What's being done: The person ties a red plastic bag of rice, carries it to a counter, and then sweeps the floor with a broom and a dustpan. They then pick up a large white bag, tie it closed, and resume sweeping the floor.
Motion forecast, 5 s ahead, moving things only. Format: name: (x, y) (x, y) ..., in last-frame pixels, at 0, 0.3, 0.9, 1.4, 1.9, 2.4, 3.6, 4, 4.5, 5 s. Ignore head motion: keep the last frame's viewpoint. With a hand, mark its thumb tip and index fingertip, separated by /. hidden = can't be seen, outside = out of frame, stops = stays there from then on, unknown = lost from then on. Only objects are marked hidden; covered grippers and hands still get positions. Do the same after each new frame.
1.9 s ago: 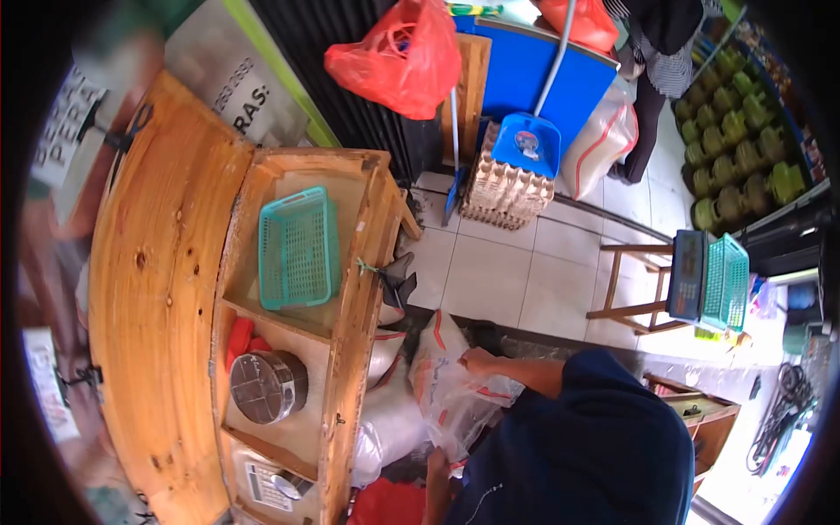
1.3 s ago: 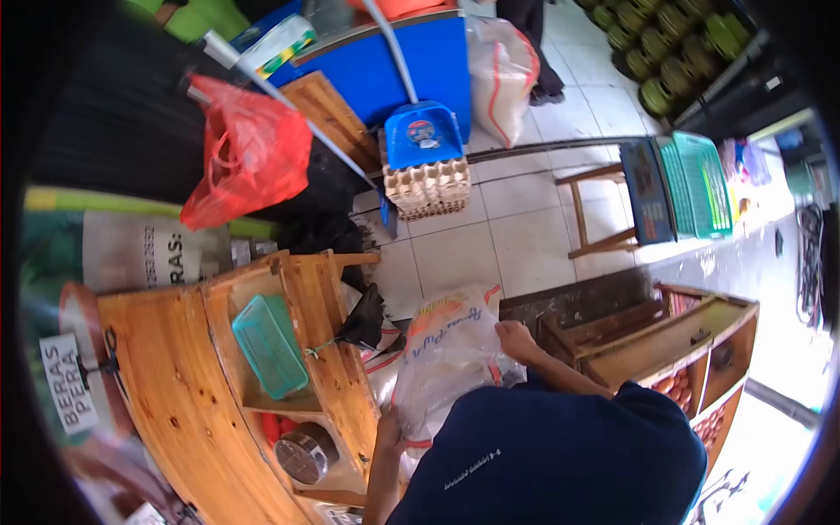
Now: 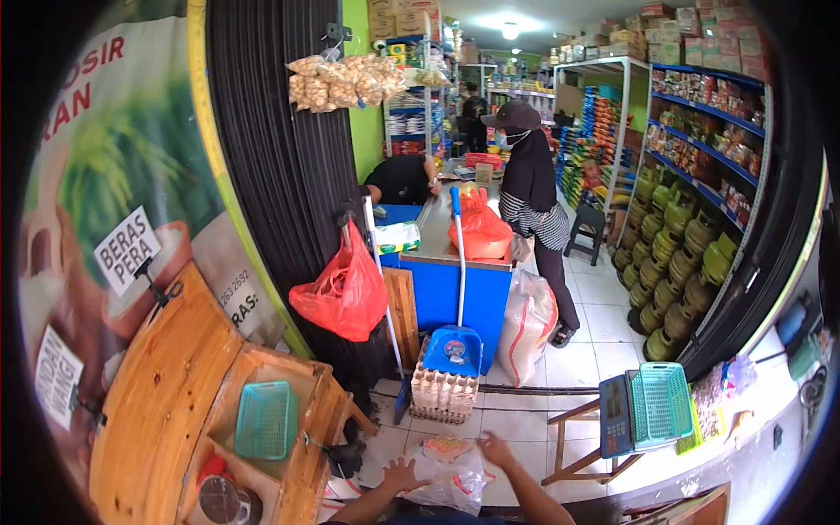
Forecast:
white printed rice sack: (449, 472) (442, 475) (449, 475) (445, 474) (441, 449) (449, 431) (455, 447) (457, 450) (462, 443) (467, 443)
left hand: (418, 476)/(407, 464) (394, 458)/(387, 450) (390, 454)/(380, 449) (377, 468)/(372, 476) (363, 446)/(363, 450) (371, 434)/(371, 427) (385, 440)/(384, 439) (381, 444)/(381, 444) (385, 438)/(384, 437) (396, 446)/(397, 444)
right hand: (472, 438)/(480, 429) (477, 477)/(500, 455) (512, 473)/(514, 472) (522, 455)/(522, 459) (519, 439)/(519, 435) (534, 432)/(535, 429) (533, 437)/(531, 436) (533, 441)/(532, 440) (544, 434)/(543, 427) (547, 431)/(546, 430)

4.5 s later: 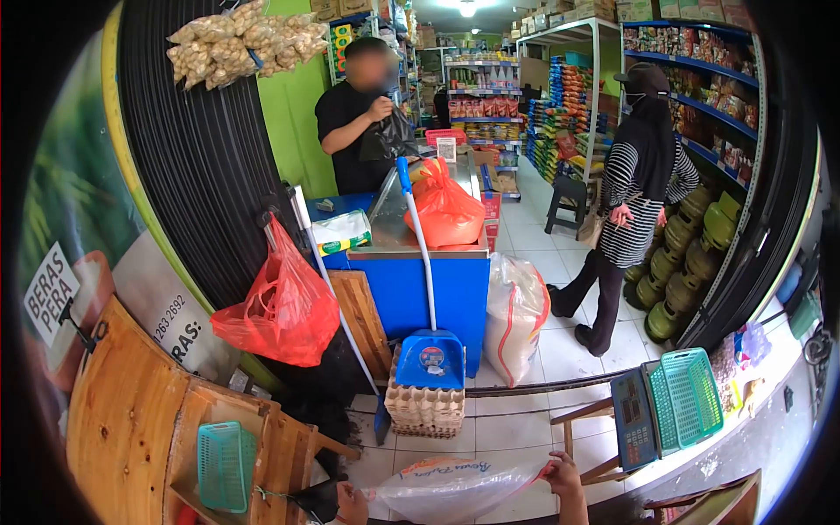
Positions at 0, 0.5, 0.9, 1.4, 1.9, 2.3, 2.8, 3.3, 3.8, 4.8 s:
left hand: (353, 486)/(352, 486) (369, 494)/(370, 491) (386, 487)/(382, 480) (371, 488)/(369, 486) (372, 485)/(371, 480) (377, 487)/(377, 486) (373, 484)/(374, 490) (374, 481)/(377, 481) (370, 493)/(371, 490) (410, 518)/(408, 523)
right hand: (552, 462)/(550, 453) (556, 458)/(555, 457) (568, 468)/(567, 465) (547, 467)/(550, 469) (537, 472)/(533, 470) (527, 476)/(527, 479) (528, 473)/(535, 475) (523, 471)/(524, 474) (511, 500)/(510, 499) (468, 507)/(470, 506)

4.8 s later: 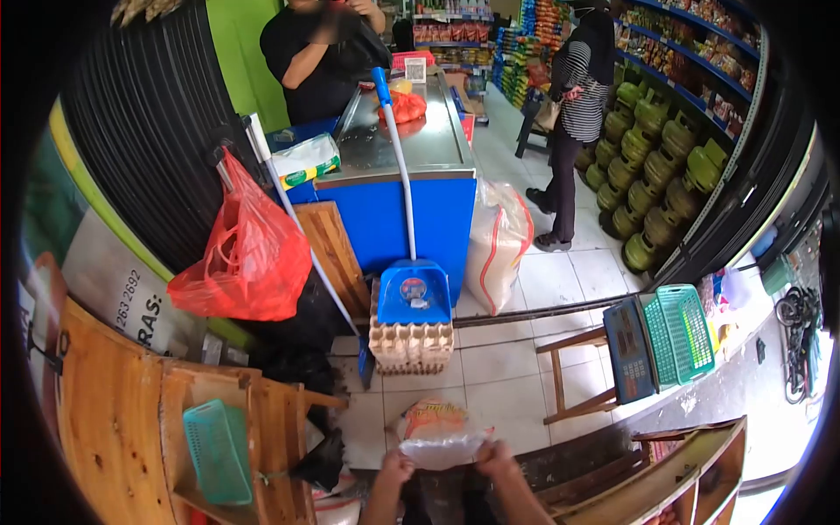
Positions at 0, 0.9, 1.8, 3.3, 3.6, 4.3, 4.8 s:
left hand: (417, 471)/(415, 476) (396, 453)/(391, 450) (384, 447)/(387, 449) (397, 457)/(397, 454) (396, 452)/(396, 454) (399, 451)/(394, 451) (412, 465)/(413, 472)
right hand: (476, 453)/(477, 451) (507, 453)/(508, 442) (495, 442)/(494, 445) (495, 434)/(492, 434) (501, 435)/(501, 439) (492, 446)/(494, 443) (468, 451)/(470, 459)

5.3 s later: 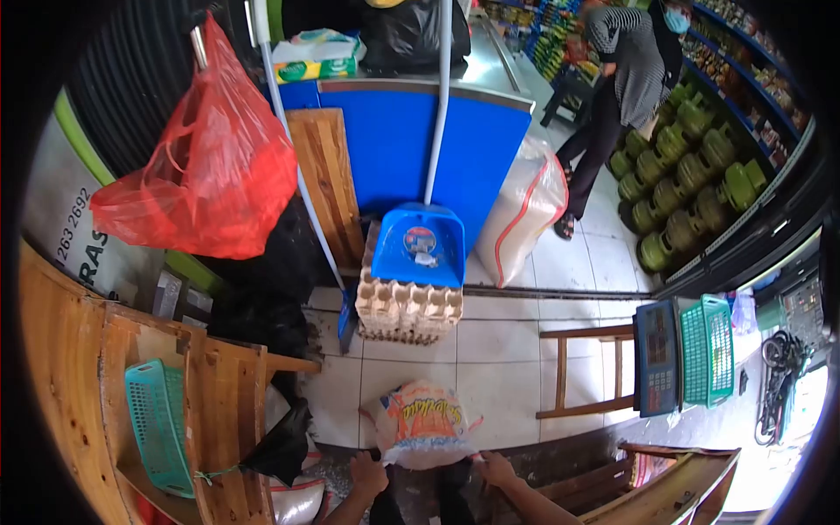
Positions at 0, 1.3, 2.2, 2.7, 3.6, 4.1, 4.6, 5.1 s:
white printed rice sack: (424, 424) (420, 424) (415, 418) (416, 417) (414, 418) (408, 417) stops
left hand: (383, 462)/(379, 461) (398, 452)/(407, 455) (428, 451)/(434, 457) (419, 445)/(420, 450) (430, 454)/(428, 451) (427, 454)/(428, 447) (427, 447)/(424, 445) (409, 474)/(410, 484)
right hand: (478, 457)/(484, 452) (449, 450)/(446, 457) (432, 457)/(439, 450) (444, 462)/(441, 464) (438, 447)/(442, 441) (422, 450)/(418, 437) (428, 410)/(425, 420) (432, 388)/(427, 400)

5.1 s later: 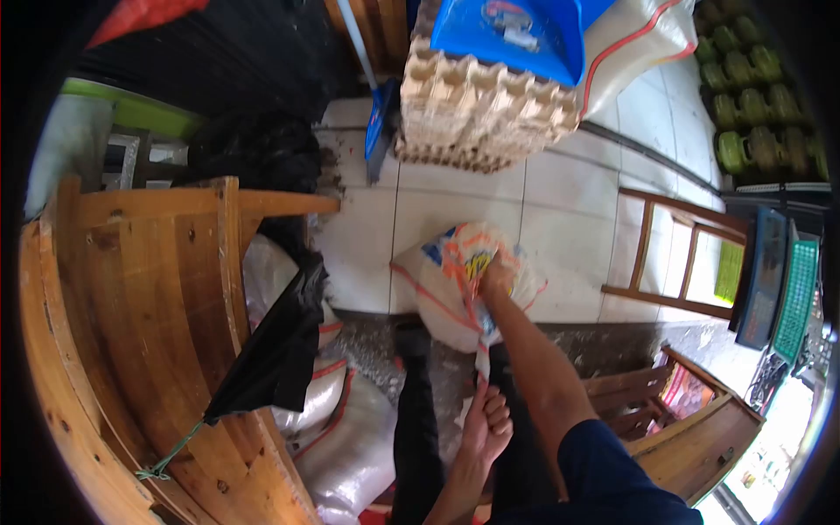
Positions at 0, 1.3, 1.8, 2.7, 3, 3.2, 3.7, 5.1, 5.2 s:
white printed rice sack: (466, 282) (465, 283) (471, 283) (472, 286) (469, 287) (472, 287) (483, 287) (584, 157) (584, 157)
left hand: (479, 382)/(481, 402) (484, 343)/(492, 352) (504, 328)/(481, 338) (444, 454)/(430, 427) unknown
right hand: (502, 235)/(491, 253) (497, 254)/(487, 265) (529, 340)/(515, 367) (478, 351)/(475, 355) (475, 348)/(478, 355) (482, 346)/(481, 357) (542, 335)/(545, 339) (465, 59)/(456, 76) outside

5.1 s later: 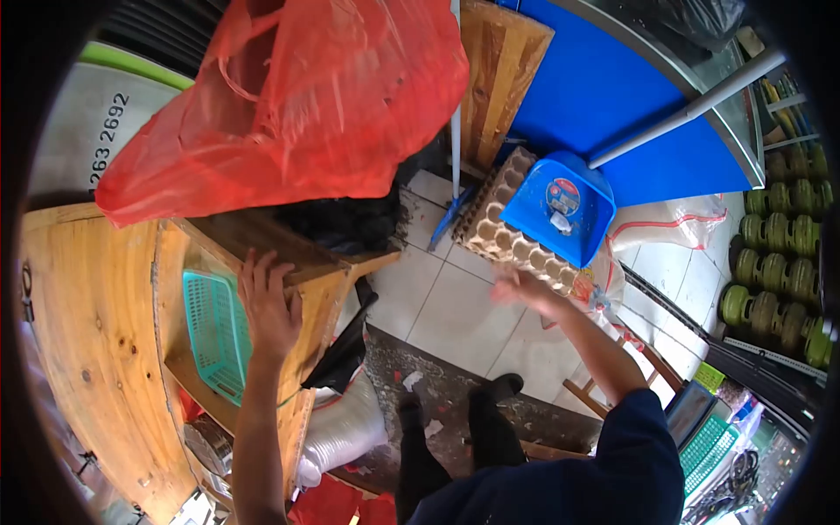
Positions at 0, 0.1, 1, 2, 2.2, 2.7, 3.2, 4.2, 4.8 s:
blue broom with grey handle: (455, 131) (455, 131) (488, 410) (487, 495) (461, 485) (461, 491) (404, 510) (411, 387) (412, 399)
left hand: (292, 290)/(288, 263) (292, 289)/(288, 262) (286, 300)/(279, 278) (269, 447)/(233, 431) (267, 437)/(229, 417) (259, 434)/(231, 413) (260, 433)/(236, 411) (262, 430)/(240, 407) unknown
right hand: (502, 275)/(498, 266) (485, 183)/(484, 175) (439, 349)/(437, 331) (479, 492)/(483, 482) (456, 487)/(463, 473) (455, 499)/(462, 476) outside/(420, 520) (409, 405)/(417, 378) (414, 411)/(424, 387)

